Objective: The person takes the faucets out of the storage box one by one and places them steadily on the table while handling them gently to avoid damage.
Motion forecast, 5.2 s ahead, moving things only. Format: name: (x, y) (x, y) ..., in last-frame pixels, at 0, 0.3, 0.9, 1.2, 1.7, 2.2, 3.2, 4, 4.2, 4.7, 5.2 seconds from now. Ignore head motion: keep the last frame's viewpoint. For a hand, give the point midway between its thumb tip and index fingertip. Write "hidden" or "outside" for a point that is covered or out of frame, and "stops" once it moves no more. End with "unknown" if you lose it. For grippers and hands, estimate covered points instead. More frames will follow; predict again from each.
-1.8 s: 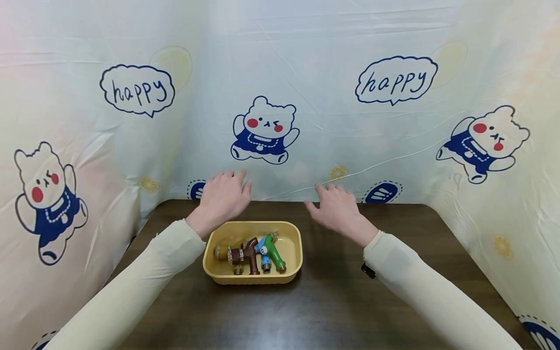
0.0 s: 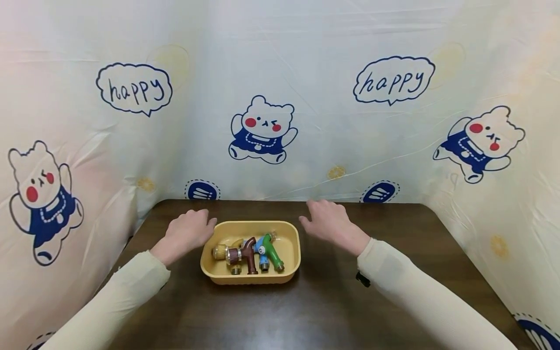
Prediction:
left hand: (201, 223) (198, 234) (197, 249) (198, 251) (202, 250) (206, 249) (209, 246) (210, 249) stops
right hand: (298, 216) (298, 216) (299, 213) (300, 214) (298, 222) (299, 225) (294, 225) (284, 229) (281, 232) (275, 241) (270, 249)

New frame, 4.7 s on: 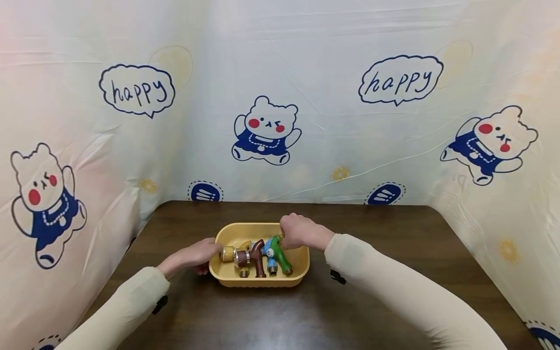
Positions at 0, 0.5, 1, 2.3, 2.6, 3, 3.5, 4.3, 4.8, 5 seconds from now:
green faucet: (281, 255) (281, 255) (281, 253) (280, 253) (281, 253) (281, 253) (282, 252) (282, 245) stops
right hand: (279, 244) (274, 252) (271, 254) (271, 258) (270, 257) (271, 257) (273, 257) (274, 253) (277, 247) (279, 246)

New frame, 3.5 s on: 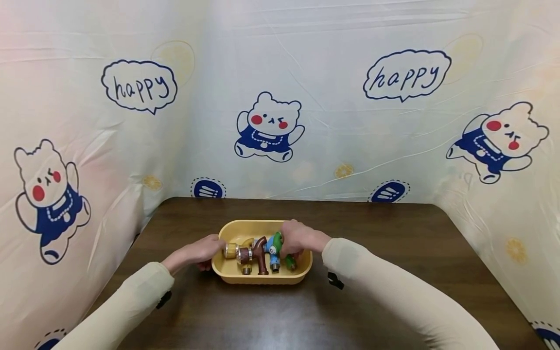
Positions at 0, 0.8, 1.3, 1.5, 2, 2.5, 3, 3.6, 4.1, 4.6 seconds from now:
green faucet: (284, 250) (284, 244) (286, 242) (287, 240) (289, 239) (293, 235) (297, 233) (302, 231) (307, 230) (314, 228)
right hand: (275, 254) (276, 250) (280, 245) (281, 244) (283, 244) (287, 241) (291, 237) (296, 238) (302, 236) (308, 236)

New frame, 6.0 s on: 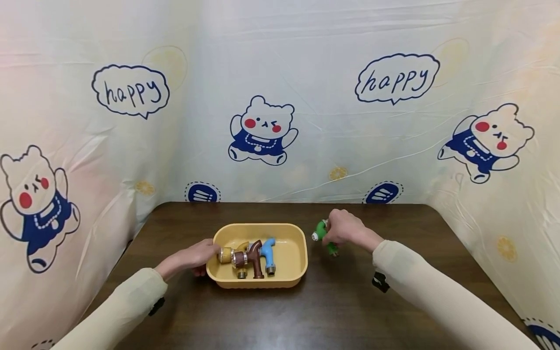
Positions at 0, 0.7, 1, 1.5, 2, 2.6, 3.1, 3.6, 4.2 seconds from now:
green faucet: (326, 236) (330, 241) (332, 240) (337, 242) (338, 242) (340, 243) stops
right hand: (319, 243) (322, 246) (323, 246) (328, 247) (329, 249) (333, 250) (335, 248) stops

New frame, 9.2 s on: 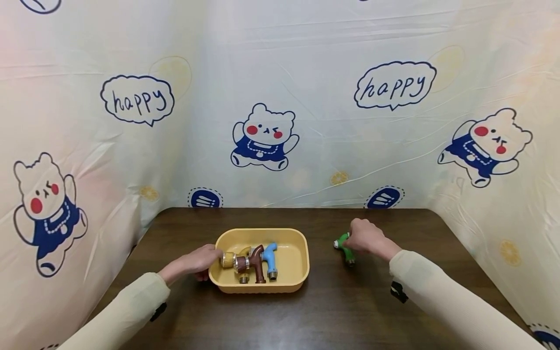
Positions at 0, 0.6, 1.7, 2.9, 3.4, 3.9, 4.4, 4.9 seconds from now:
right hand: (340, 247) (338, 246) (336, 246) (331, 243) (326, 241) (322, 241) (317, 241) (314, 241)

